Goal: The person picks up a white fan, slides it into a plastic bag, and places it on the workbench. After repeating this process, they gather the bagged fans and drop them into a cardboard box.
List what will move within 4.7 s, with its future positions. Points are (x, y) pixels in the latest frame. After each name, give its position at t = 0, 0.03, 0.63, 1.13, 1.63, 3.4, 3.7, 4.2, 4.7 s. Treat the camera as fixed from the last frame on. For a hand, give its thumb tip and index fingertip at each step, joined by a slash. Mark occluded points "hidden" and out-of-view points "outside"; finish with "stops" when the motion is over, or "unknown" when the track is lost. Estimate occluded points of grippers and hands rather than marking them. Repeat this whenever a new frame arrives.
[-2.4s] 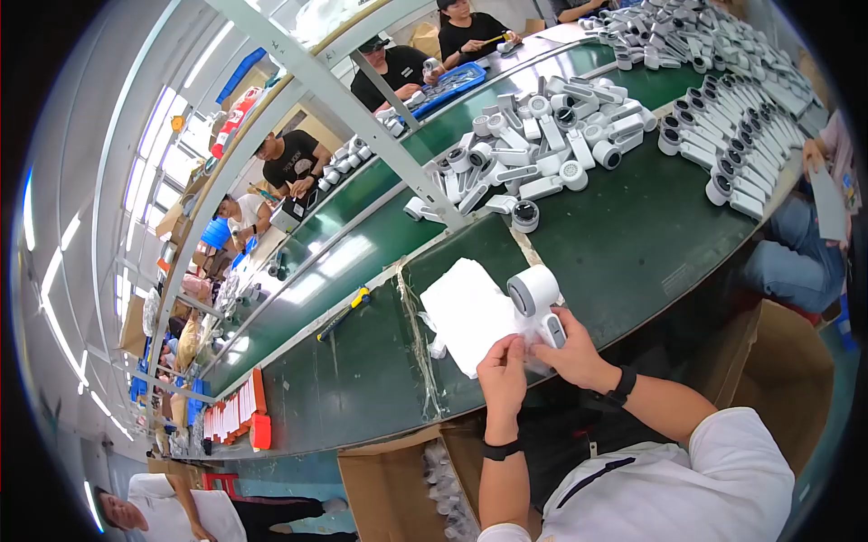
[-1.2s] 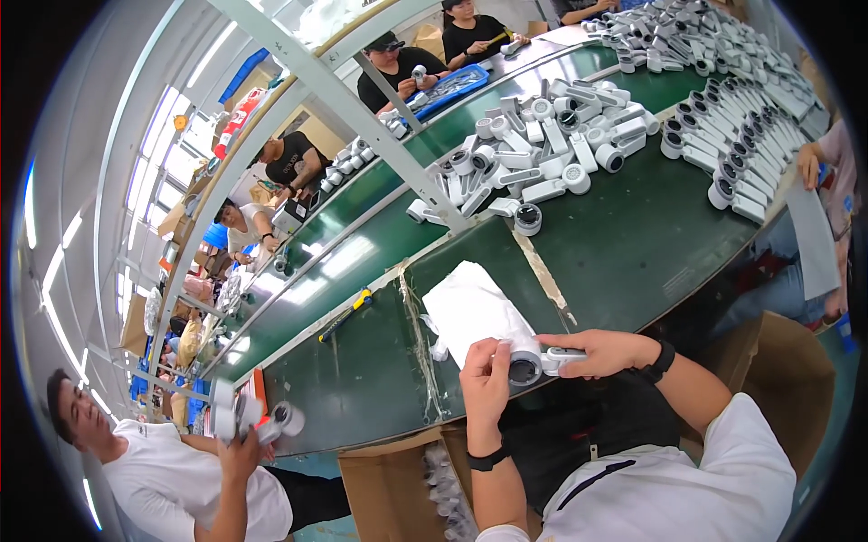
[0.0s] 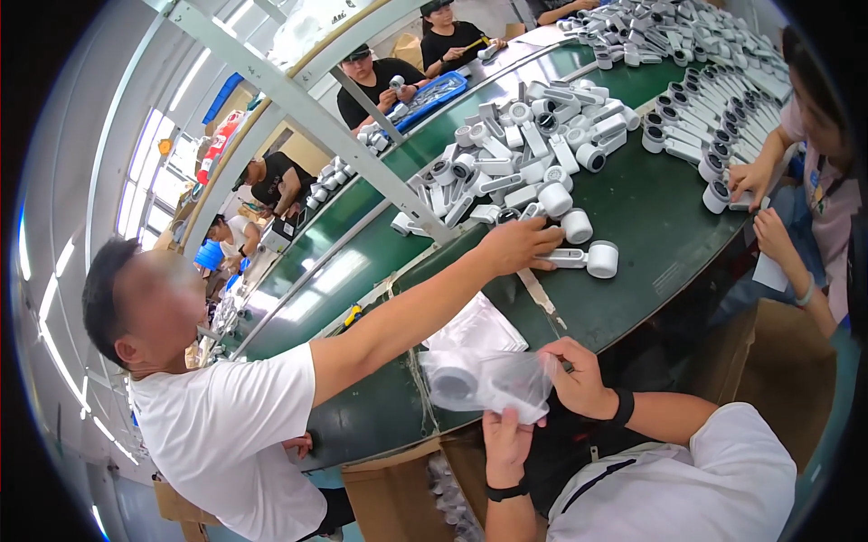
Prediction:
white handheld fan: (481, 388) (476, 392) (399, 399) (379, 392) stops
white handheld fan: (586, 257) (586, 257) (590, 250) (583, 279) (559, 319) (534, 361) (536, 319) (519, 348) (384, 405)
clear plastic bag: (488, 382) (482, 385) (400, 399) (379, 392) stops
clear plastic bag: hidden hidden hidden hidden (470, 334) (500, 340) (523, 320) (519, 345) (387, 402)
left hand: (508, 404)/(504, 380) (502, 409)/(500, 384) (413, 419)/(406, 416) (428, 375)/(408, 372) (471, 348)/(467, 347) (516, 358)/(513, 353) (565, 365)/(560, 356) (535, 368)/(539, 350) (411, 418)/(402, 409)
right hand: (541, 366)/(536, 358) (544, 363)/(539, 358) (552, 265)/(572, 239) (590, 300)/(585, 284) (578, 350)/(568, 301) (544, 371)/(531, 337) (548, 329)/(543, 304) (543, 345)/(535, 324) (551, 346)/(546, 342)

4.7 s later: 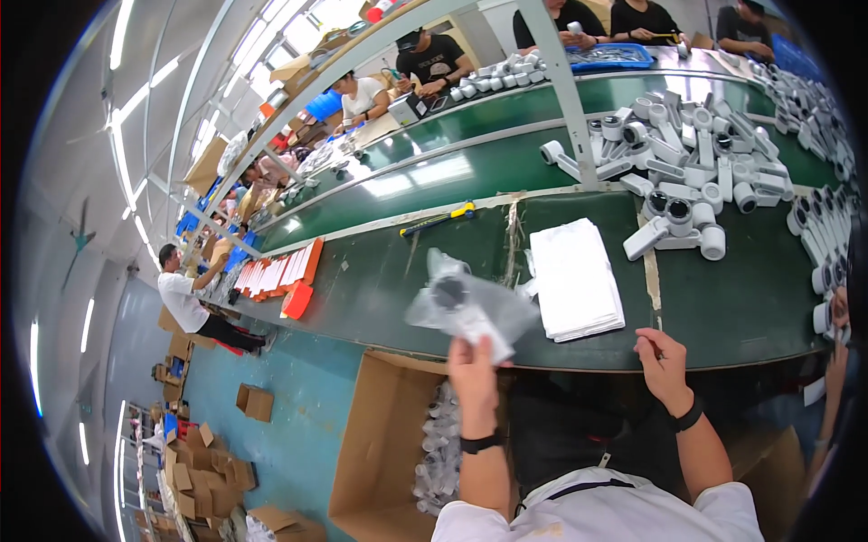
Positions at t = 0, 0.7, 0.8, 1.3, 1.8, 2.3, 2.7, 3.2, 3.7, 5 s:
white handheld fan: (464, 309) (436, 287) (435, 294) stops
white handheld fan: (660, 228) (660, 228) (660, 228) (664, 229) (698, 292) (663, 297) (660, 295) (646, 356) (632, 338) (519, 308)
clear plastic bag: (467, 308) (436, 287) (435, 294) stops
clear plastic bag: hidden hidden hidden (579, 275) (595, 302) (625, 322) (616, 326) (626, 322) (619, 308) (526, 310)
left hand: (483, 334)/(478, 322) (477, 296)/(463, 286) (538, 301)/(530, 287) (582, 301)/(578, 300) (591, 288)/(594, 290) (607, 314)/(612, 315) (589, 312)/(594, 311) (599, 307)/(602, 308) (616, 333)/(616, 327) (526, 341)/(520, 325)
right hand: (643, 340)/(640, 334) (639, 319)/(646, 300) (638, 282)/(649, 255) (636, 250)/(650, 229) (696, 320)/(682, 284) (638, 329)/(647, 307) (636, 322)/(646, 303) (655, 376)/(658, 327) (622, 349)/(621, 322) (616, 360)/(613, 355)

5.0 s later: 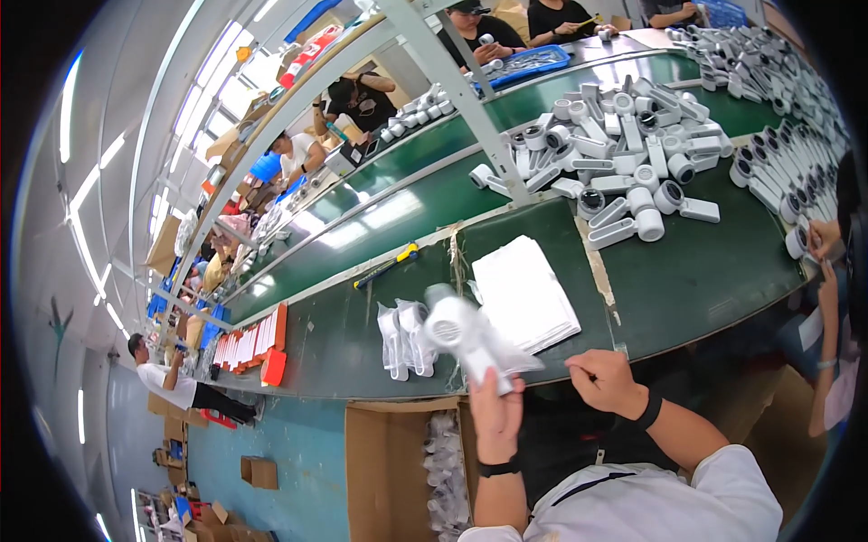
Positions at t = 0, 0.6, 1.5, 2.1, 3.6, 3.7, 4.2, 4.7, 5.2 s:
white handheld fan: (465, 341) (372, 355) (391, 358) stops
white handheld fan: (631, 228) (631, 228) (630, 265) (594, 295) (576, 320) (575, 318) (564, 324) (400, 364) (371, 358)
clear plastic bag: (473, 341) (372, 355) (391, 358) stops
clear plastic bag: hidden hidden (529, 297) (569, 326) (566, 310) (574, 311) (567, 327) (403, 362) (372, 358)
left hand: (485, 368)/(477, 354) (384, 374)/(363, 371) (520, 320)/(517, 319) (557, 329)/(560, 326) (568, 336)/(565, 327) (581, 343)/(580, 335) (571, 356)/(569, 334) (411, 383)/(407, 376) (373, 369)/(366, 372)
right hand: (577, 365)/(573, 362) (599, 325)/(599, 316) (629, 285)/(633, 251) (573, 336)/(585, 310) (578, 349)/(582, 310) (581, 341)/(592, 303) (578, 342)/(582, 312) (571, 361)/(567, 354) (703, 238)/(699, 221)

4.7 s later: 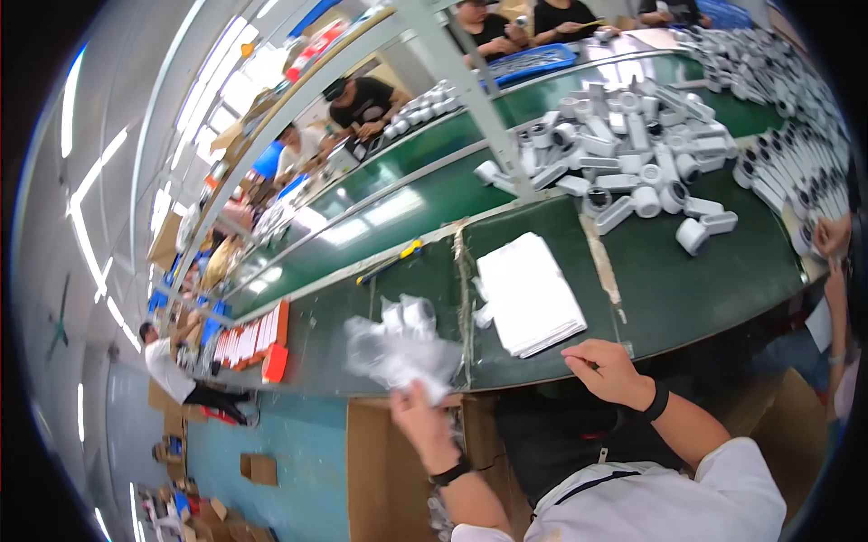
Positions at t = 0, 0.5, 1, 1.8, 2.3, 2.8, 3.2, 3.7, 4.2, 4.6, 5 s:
white handheld fan: (400, 364) (369, 358) stops
white handheld fan: (704, 230) (702, 234) (685, 242) (600, 307) (567, 307) (578, 300) (562, 298) (587, 305) (595, 292) (608, 313) (595, 349)
clear plastic bag: (403, 362) (369, 358) stops
clear plastic bag: hidden hidden (527, 294) (547, 319) (529, 317) (536, 326) (521, 327) (542, 335) (551, 330) (558, 332) (568, 324)
left hand: (411, 384)/(407, 377) (371, 370)/(364, 373) (528, 322)/(520, 313) (538, 310)/(532, 307) (511, 301)/(513, 300) (515, 299)/(510, 293) (481, 294)/(483, 291) (523, 308)/(522, 305) (523, 318)/(528, 314) (532, 313)/(534, 313) (551, 323)/(552, 319)
right hand: (572, 360)/(568, 353) (702, 236)/(698, 219) (693, 257)/(695, 239) (584, 336)/(595, 310) (556, 330)/(562, 307) (562, 323)/(572, 302) (548, 320)/(557, 300) (564, 326)/(572, 307) (577, 320)/(589, 295) (594, 345)/(604, 306) (599, 361)/(585, 322)

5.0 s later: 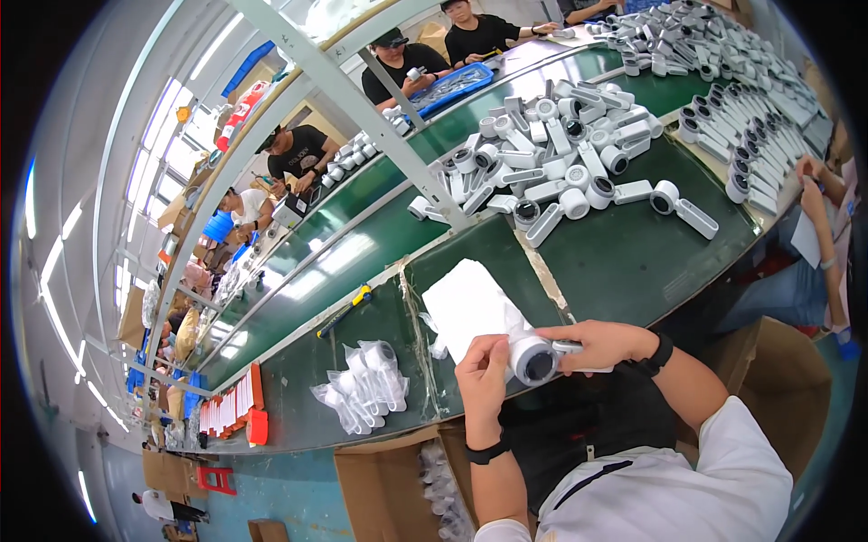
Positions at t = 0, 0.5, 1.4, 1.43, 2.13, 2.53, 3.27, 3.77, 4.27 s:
white handheld fan: (547, 358) (537, 334) (475, 360) (465, 364) (311, 432) (323, 417) (323, 401) stops
clear plastic bag: (517, 339) (507, 313) (477, 354) (467, 358) (310, 430) (321, 417) (322, 400) stops
left hand: (501, 341)/(502, 337) (532, 349)/(529, 345) (502, 370)/(504, 352) (491, 371)/(493, 353) (331, 440)/(337, 443) (334, 421)/(336, 428) (339, 413)/(336, 415) (340, 405)/(333, 405) (510, 360)/(503, 351)
right hand: (557, 367)/(537, 333) (538, 344)/(535, 317) (548, 326)/(539, 331) (551, 326)/(541, 332) (544, 362)/(544, 361) (546, 358)/(546, 360) (544, 359)/(546, 360) (569, 335)/(568, 328) (684, 228)/(690, 212)

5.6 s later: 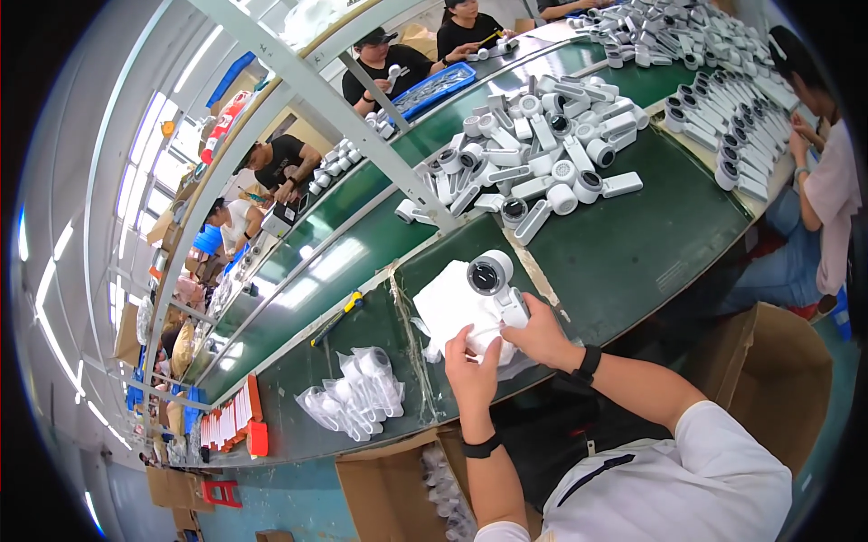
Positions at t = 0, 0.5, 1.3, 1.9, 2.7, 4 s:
white handheld fan: (499, 287) (538, 311) (524, 339) (509, 343) (524, 318) (319, 420)
clear plastic bag: (491, 339) (500, 339) (506, 345) (501, 341) (524, 318) (318, 419)
left hand: (475, 336)/(469, 330) (485, 344)/(473, 334) (492, 366)/(492, 350) (503, 358)/(495, 348) (537, 356)/(522, 335) (329, 412)/(312, 422)
right hand: (502, 329)/(506, 305) (546, 354)/(540, 321) (542, 356)/(527, 318) (530, 360)/(535, 305) (540, 332)/(534, 326) (556, 333)/(561, 333)

